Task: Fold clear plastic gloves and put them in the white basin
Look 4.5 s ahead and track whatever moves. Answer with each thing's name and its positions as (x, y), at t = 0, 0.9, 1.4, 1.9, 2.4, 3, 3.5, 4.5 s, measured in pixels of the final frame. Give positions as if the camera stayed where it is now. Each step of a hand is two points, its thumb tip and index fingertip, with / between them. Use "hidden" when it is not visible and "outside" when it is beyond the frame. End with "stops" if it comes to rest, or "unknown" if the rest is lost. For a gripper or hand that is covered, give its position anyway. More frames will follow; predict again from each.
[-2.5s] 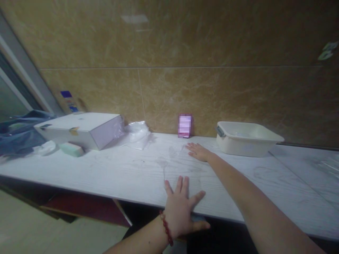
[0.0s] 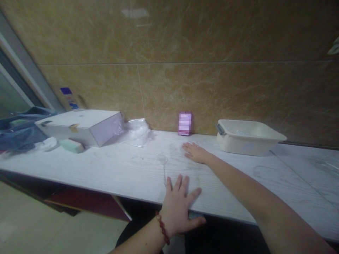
right hand: (185, 155)/(182, 147) (175, 159)/(174, 148) (180, 140)/(181, 134) (181, 182)/(182, 168) (182, 180)/(183, 166) (182, 181)/(183, 166) (183, 178)/(185, 163) (171, 165)/(165, 165)

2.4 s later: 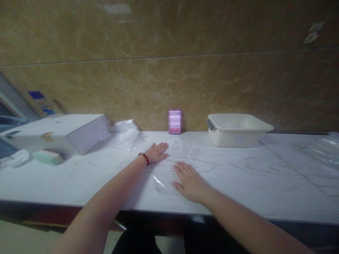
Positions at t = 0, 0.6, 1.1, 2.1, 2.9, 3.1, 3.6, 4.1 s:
clear plastic glove: (176, 167) (175, 167) (174, 171) (171, 170) stops
left hand: (168, 155)/(169, 146) (174, 167)/(177, 156) (155, 187)/(160, 161) (146, 157)/(147, 158) (146, 154)/(146, 157) (152, 158)/(149, 155) (157, 170)/(157, 158) (153, 171)/(154, 167)
right hand: (174, 183)/(175, 167) (173, 184)/(174, 167) (174, 180)/(176, 163) (162, 167)/(156, 168) (162, 168)/(156, 168) (162, 166)/(159, 165) (164, 163)/(158, 158) (169, 165)/(163, 167)

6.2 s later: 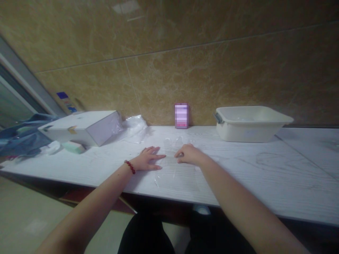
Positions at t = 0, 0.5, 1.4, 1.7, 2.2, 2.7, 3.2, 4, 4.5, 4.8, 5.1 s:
left hand: (158, 169)/(164, 157) (162, 157)/(166, 150) (185, 144)/(188, 144) (189, 140)/(191, 143) (184, 151)/(187, 145) (181, 151)/(184, 146) (183, 150)/(185, 146) (175, 144)/(179, 140) (148, 177)/(156, 175) (157, 180)/(162, 179) (160, 173)/(165, 169)
right hand: (178, 162)/(175, 157) (201, 142)/(199, 140) (197, 143)/(197, 143) (190, 143)/(192, 144) (196, 146)/(192, 145) (195, 158)/(191, 153) (195, 160)/(192, 152) (196, 160)/(193, 150) (200, 180)/(195, 173) (210, 203)/(204, 193) (207, 205)/(201, 175)

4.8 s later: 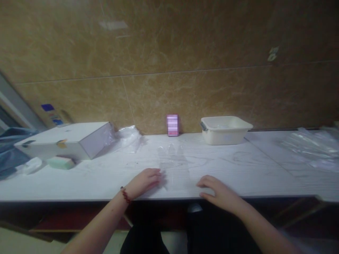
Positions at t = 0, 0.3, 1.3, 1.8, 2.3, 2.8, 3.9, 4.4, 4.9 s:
clear plastic glove: (174, 170) (175, 169) (173, 172) (174, 164) (174, 163) (177, 163) (176, 165) (177, 165) (180, 164)
left hand: (158, 183)/(162, 182) (160, 176)/(164, 173) (161, 180)/(165, 177) (164, 159)/(163, 161) (165, 158)/(161, 154) (171, 159)/(172, 155) (177, 171)/(177, 162) (175, 170)/(172, 161) (180, 163)/(175, 155)
right hand: (202, 194)/(198, 188) (201, 197)/(194, 174) (189, 178)/(182, 177) (183, 158)/(183, 159) (183, 157)/(183, 157) (184, 157)/(184, 156) (176, 166)/(172, 161) (186, 165)/(183, 157) (185, 165)/(182, 157)

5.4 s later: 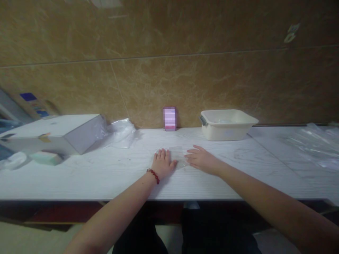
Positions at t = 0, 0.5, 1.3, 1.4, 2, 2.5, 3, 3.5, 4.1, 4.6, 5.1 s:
clear plastic glove: (175, 158) (173, 154) (170, 152) (170, 152) (171, 152) (170, 152) (171, 150) (171, 150) (172, 149) (174, 150) (172, 142)
left hand: (176, 161)/(168, 151) (178, 159)/(179, 156) (164, 142)/(169, 142) (166, 144)/(169, 140) (165, 148)/(169, 142) (166, 146)/(169, 144) (165, 146)/(168, 145) (164, 144)/(166, 139) (163, 147)/(165, 143) (165, 145)/(167, 145) (164, 144)/(165, 138)
right hand: (191, 164)/(186, 164) (185, 151)/(181, 151) (176, 150)/(175, 150) (177, 148)/(177, 150) (178, 145)/(177, 150) (179, 144)/(178, 150) (178, 146)/(178, 148) (179, 145)/(177, 142) (183, 146)/(185, 146) (185, 145)/(185, 144) (180, 146)/(182, 137)

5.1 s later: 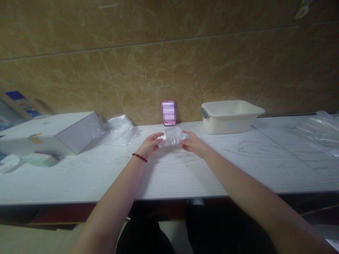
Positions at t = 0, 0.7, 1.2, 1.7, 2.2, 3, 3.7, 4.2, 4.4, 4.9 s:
clear plastic glove: (172, 138) (175, 141) (176, 143) (176, 148) (180, 149) (179, 150) stops
left hand: (164, 140)/(164, 134) (165, 146)/(167, 137) (165, 149)/(169, 138) (167, 155)/(170, 143) (176, 150)/(178, 143) (178, 158)/(179, 146) (174, 153)/(173, 145) (167, 159)/(166, 145) (167, 161)/(165, 145) (164, 146)/(162, 146)
right hand: (180, 141)/(182, 132) (183, 139)/(185, 132) (187, 133)/(184, 135) (184, 141)/(184, 144) (184, 144)/(184, 145) (169, 150)/(169, 142) (179, 151)/(178, 143) (183, 154)/(184, 143) (185, 155)/(185, 143) (188, 144)/(188, 144)

